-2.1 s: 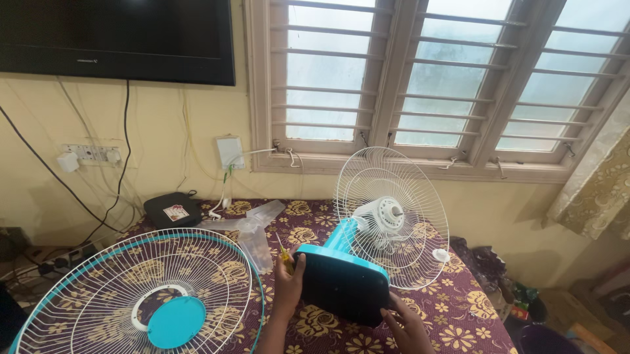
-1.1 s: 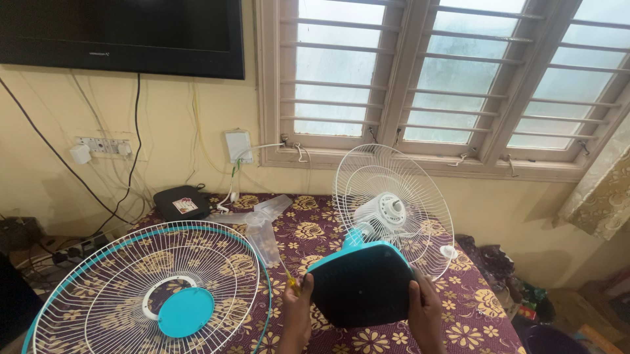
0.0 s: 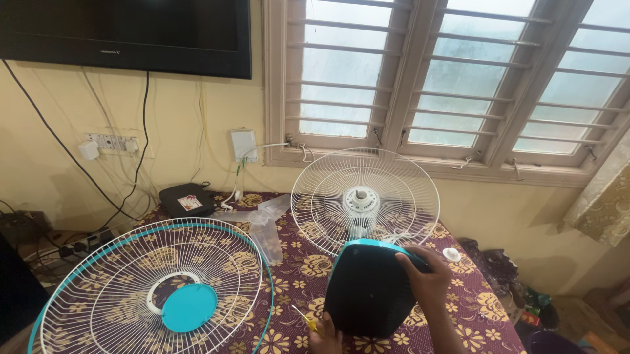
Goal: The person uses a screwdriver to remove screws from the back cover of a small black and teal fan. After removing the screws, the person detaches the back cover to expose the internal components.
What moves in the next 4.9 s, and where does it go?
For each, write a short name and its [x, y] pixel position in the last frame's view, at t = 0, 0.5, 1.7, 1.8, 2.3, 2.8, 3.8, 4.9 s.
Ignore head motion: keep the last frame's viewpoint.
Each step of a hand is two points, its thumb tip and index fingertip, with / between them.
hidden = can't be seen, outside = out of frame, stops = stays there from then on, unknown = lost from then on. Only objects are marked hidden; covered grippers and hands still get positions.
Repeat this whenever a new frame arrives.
yellow-handled screwdriver: [309, 322] [311, 311] [310, 312] [311, 312] [313, 314] [313, 312] [308, 306] [387, 315]
left hand: [323, 308]/[324, 312] [334, 305]/[325, 299] [331, 313]/[318, 308] [332, 315]/[319, 309] [336, 314]/[324, 323] [334, 318]/[322, 306] [329, 303]/[317, 302] [360, 304]/[316, 278]
right hand: [399, 255]/[406, 247] [385, 248]/[392, 237] [382, 253]/[392, 242] [382, 253]/[392, 242] [386, 260]/[400, 240] [378, 312]/[406, 286] [371, 306]/[386, 293] [390, 324]/[389, 326]

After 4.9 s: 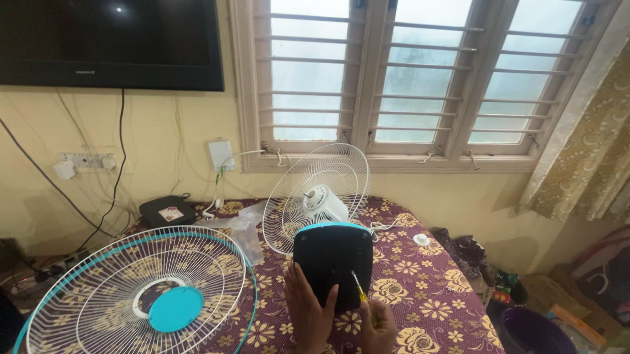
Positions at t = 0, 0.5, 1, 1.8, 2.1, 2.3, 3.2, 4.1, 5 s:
yellow-handled screwdriver: [362, 296] [388, 281] [380, 260] [376, 258] [376, 258] [378, 258] stops
left hand: [335, 285]/[294, 265] [338, 291]/[296, 265] [342, 294]/[311, 267] [339, 294]/[303, 267] [338, 292]/[304, 265] [340, 293]/[307, 265] [361, 241]/[365, 234] [365, 237]/[364, 239] [365, 236]/[363, 239]
right hand: [365, 304]/[364, 305] [389, 286]/[390, 282] [378, 265]/[382, 257] [374, 264]/[377, 256] [373, 263]/[376, 255] [373, 262]/[376, 253] [379, 257]/[382, 250] [375, 256]/[378, 249] [373, 257]/[379, 252]

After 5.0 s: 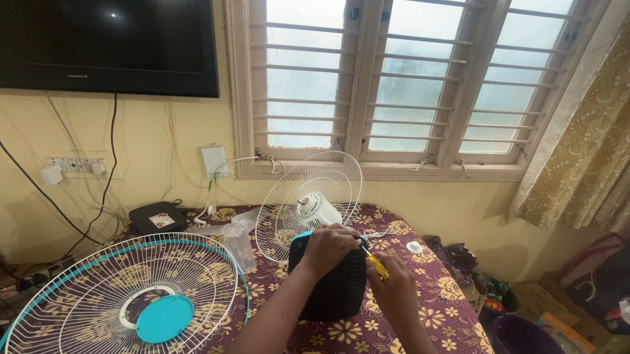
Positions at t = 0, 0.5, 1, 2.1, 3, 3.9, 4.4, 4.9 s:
left hand: [360, 242]/[358, 244] [352, 245]/[357, 244] [358, 250]/[359, 242] [357, 249]/[359, 243] [368, 278]/[360, 251] [371, 276]/[364, 250] [370, 276]/[364, 251] [368, 280]/[365, 256]

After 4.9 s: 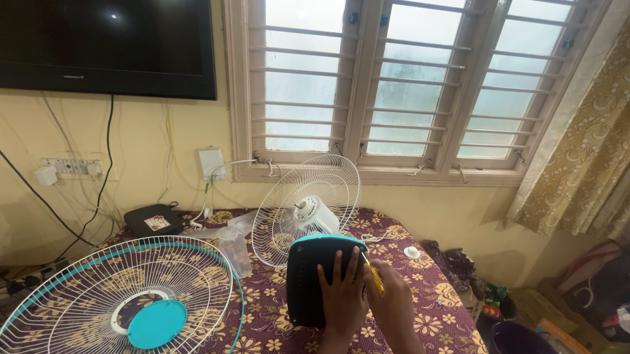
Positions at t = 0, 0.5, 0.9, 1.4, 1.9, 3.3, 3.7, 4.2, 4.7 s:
right hand: [366, 268]/[372, 264] [365, 273]/[372, 265] [364, 276]/[366, 264] [367, 272]/[376, 269] [366, 274]/[371, 265] [364, 278]/[371, 268] [365, 280]/[366, 271] [367, 276]/[372, 273] [379, 257]/[379, 257]

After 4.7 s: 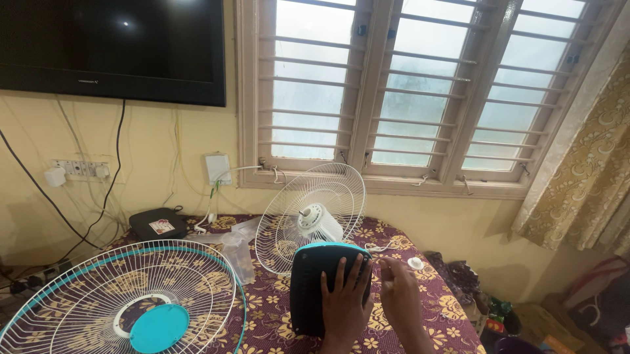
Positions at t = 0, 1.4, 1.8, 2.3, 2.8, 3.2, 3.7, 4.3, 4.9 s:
right hand: [383, 264]/[383, 264] [369, 267]/[367, 257] [369, 262]/[368, 258] [369, 261]/[369, 257] [368, 262]/[369, 259] stops

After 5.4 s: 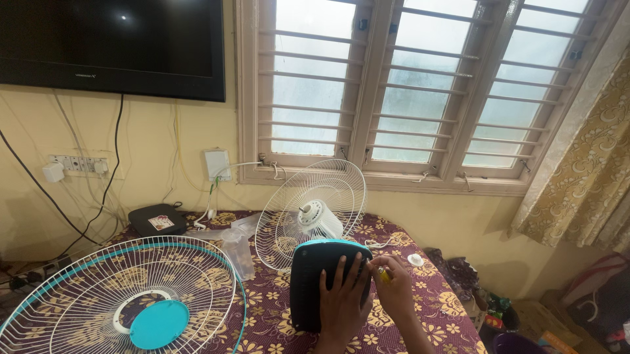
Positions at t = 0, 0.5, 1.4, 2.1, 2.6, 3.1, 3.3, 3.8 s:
yellow-handled screwdriver: [383, 274] [378, 279] [370, 282] [349, 314] [316, 332] [314, 348] stops
left hand: [371, 296]/[366, 263] [363, 286]/[357, 261] [349, 281]/[350, 271] [299, 310]/[294, 305] [279, 314]/[278, 314] [274, 317]/[270, 314] [273, 313]/[269, 315] [274, 311]/[271, 311]
right hand: [369, 265]/[371, 263] [366, 269]/[367, 268] [355, 278]/[357, 277] [371, 291]/[335, 301] [307, 330]/[305, 325] [297, 345]/[298, 343] [298, 344]/[298, 344] [299, 336]/[297, 337]

